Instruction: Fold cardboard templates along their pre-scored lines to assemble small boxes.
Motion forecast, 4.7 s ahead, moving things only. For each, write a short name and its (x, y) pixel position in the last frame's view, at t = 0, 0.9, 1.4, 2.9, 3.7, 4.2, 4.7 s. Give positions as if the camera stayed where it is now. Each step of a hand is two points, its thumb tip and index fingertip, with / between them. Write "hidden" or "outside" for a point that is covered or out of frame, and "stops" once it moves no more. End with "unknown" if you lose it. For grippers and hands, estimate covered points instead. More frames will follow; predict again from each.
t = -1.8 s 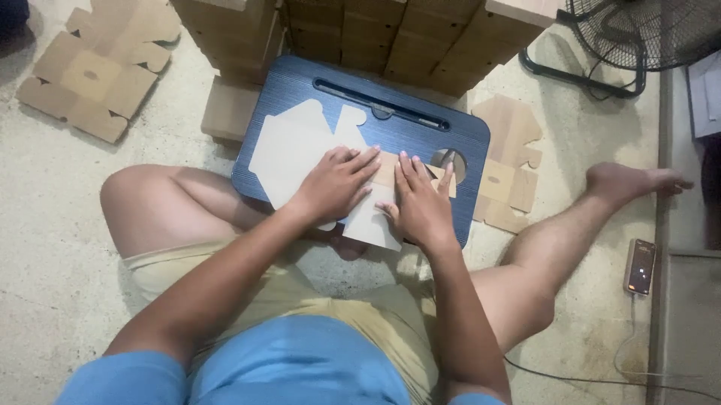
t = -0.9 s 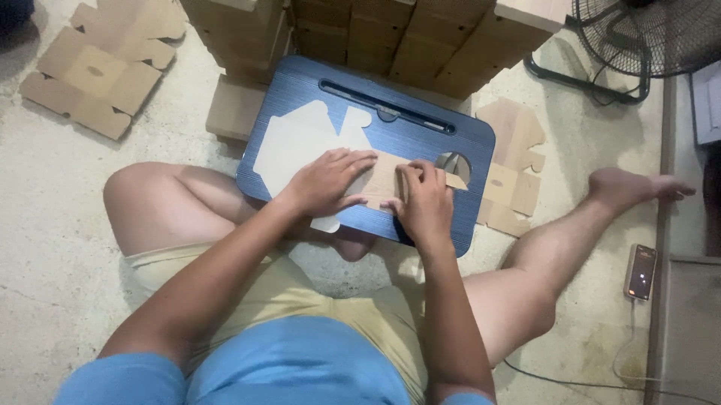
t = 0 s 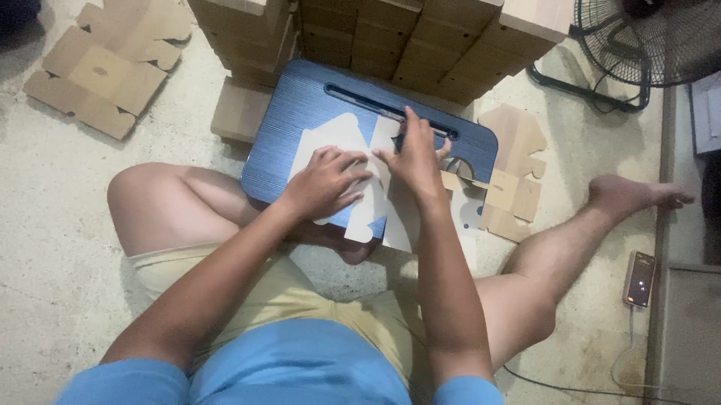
wood-grain cardboard box template: (383, 186) (384, 195) (386, 192) (388, 195) (390, 194) (368, 189) (373, 183)
left hand: (363, 193)/(370, 175) (359, 187)/(372, 165) (362, 195)/(370, 167) (320, 170)/(331, 151) (314, 162)/(331, 148) (289, 147)/(296, 120) (379, 246)/(391, 220)
right hand: (375, 153)/(408, 109) (350, 252)/(357, 201) (375, 202)/(393, 166) (341, 169)/(350, 159) (333, 194)/(345, 163) (408, 262)/(415, 200) (436, 267)/(432, 222)

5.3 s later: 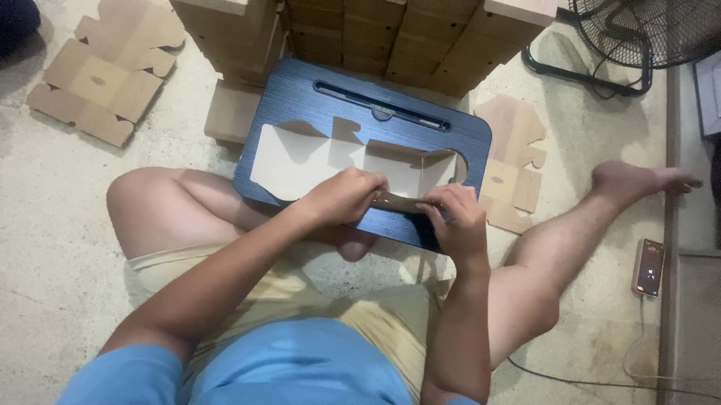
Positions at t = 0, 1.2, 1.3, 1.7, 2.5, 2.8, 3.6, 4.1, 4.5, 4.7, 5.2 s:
wood-grain cardboard box template: (363, 169) (359, 167) (361, 166) (361, 164) (366, 152) (368, 150) (399, 162) (387, 155) (397, 150) (395, 150) (386, 156)
left hand: (378, 193)/(381, 195) (374, 198)/(384, 195) (363, 203)/(372, 185) (317, 204)/(319, 198) (373, 193)/(373, 193) (373, 195)/(375, 194) (345, 163)/(362, 143) (369, 230)/(380, 202) (354, 190)/(363, 179) (361, 189)/(366, 184) (374, 191)/(372, 192)
right hand: (416, 202)/(422, 203) (400, 206)/(396, 208) (403, 205)/(397, 206) (399, 203)/(390, 199) (398, 204)/(393, 202) (396, 203)/(395, 201) (408, 237)/(379, 211) (403, 205)/(395, 211) (385, 238)/(390, 205) (394, 210)/(394, 214) (397, 188)/(398, 196)

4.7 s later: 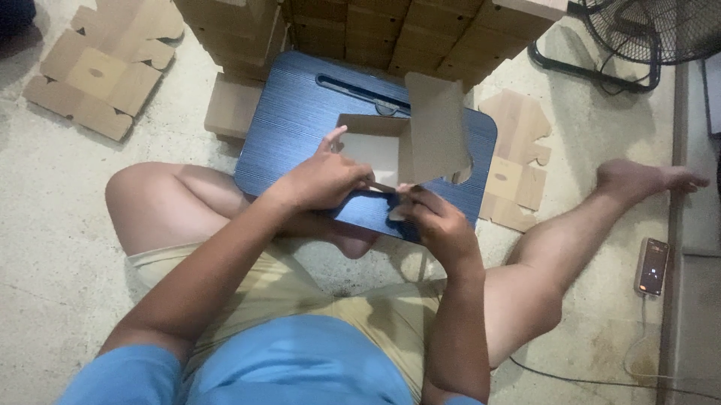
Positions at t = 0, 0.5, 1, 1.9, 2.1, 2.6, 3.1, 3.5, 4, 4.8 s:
wood-grain cardboard box template: (400, 146) (391, 152) (387, 149) (415, 148) (419, 148) (422, 146) (422, 145) (420, 145) (425, 150) (380, 169)
left hand: (365, 186)/(370, 180) (378, 188)/(376, 189) (380, 186)/(374, 186) (370, 188)/(368, 173) (360, 180)/(357, 177) (367, 176)/(366, 173) (350, 158)/(352, 161) (369, 169)/(371, 168) (386, 187)/(394, 162) (352, 213)/(350, 116)
right hand: (399, 208)/(398, 212) (401, 186)/(402, 194) (408, 185)/(400, 196) (407, 187)/(395, 182) (405, 184)/(396, 187) (411, 177)/(398, 182) (411, 171)/(402, 173) (407, 176)/(400, 179) (400, 179)/(391, 180) (466, 182)/(468, 183)

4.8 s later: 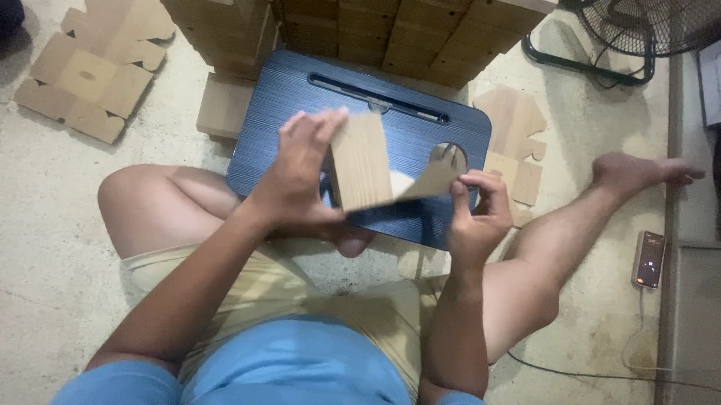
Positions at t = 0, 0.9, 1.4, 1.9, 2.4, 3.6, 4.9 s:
wood-grain cardboard box template: (374, 166) (383, 210) (374, 174) (370, 189) (375, 199) (278, 191) (185, 93)
left hand: (348, 211)/(342, 114) (366, 254)/(381, 155) (339, 150)/(313, 124) (369, 247)/(373, 149) (374, 262)/(381, 161) (305, 259)/(287, 147) (220, 147)/(214, 138)
right hand: (460, 178)/(462, 178) (450, 251)/(438, 169) (411, 196)/(434, 175) (414, 198)/(401, 187) (417, 248)/(386, 202) (331, 256)/(333, 187) (219, 133)/(204, 85)

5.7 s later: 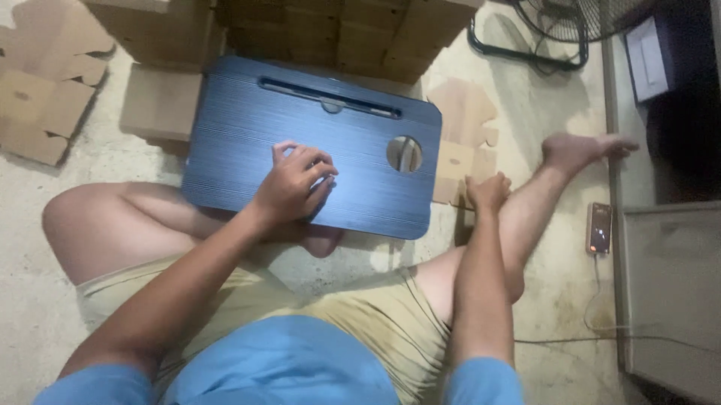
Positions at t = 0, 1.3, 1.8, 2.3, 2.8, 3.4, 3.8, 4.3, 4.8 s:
wood-grain cardboard box template: (462, 146) (469, 156) (477, 157) (338, 147) (326, 161) (313, 160) stops
left hand: (331, 178)/(334, 175) (340, 178)/(342, 177) (340, 179)/(341, 179) (356, 254)/(358, 248) (363, 208)/(372, 165) (372, 206)/(383, 160) (368, 176)/(368, 144) (363, 182)/(373, 145) (363, 182)/(371, 147)
right hand: (468, 180)/(498, 174) (463, 191)/(495, 189) (518, 169)/(521, 177) (359, 207)/(355, 208) (388, 192)/(426, 165) (361, 197)/(391, 152) (332, 206)/(362, 173) (347, 189)/(374, 157) (342, 216)/(371, 186)

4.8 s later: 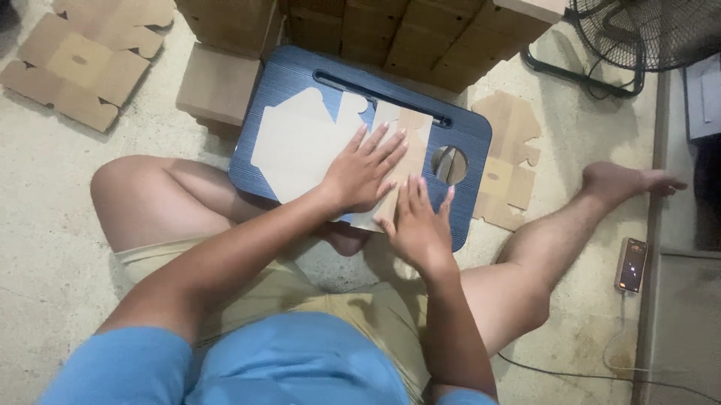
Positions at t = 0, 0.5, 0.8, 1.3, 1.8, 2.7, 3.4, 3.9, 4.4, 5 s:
wood-grain cardboard box template: (347, 158) (347, 157) (350, 159) (387, 173) (335, 151) (361, 176) stops
left hand: (396, 181)/(406, 146) (395, 181)/(407, 144) (387, 168)/(400, 133) (379, 198)/(390, 163) (303, 91)/(299, 75) (318, 96)/(338, 101) (361, 176)/(362, 137) (375, 198)/(389, 161) (375, 199)/(389, 161) (368, 204)/(329, 153)
right hand: (373, 215)/(402, 186) (372, 218)/(402, 195) (389, 207)/(421, 171) (471, 193)/(469, 174) (360, 214)/(376, 174) (366, 193)/(390, 151) (375, 182)/(399, 150) (376, 222)/(388, 191) (365, 218)/(391, 185) (363, 206)/(404, 171)

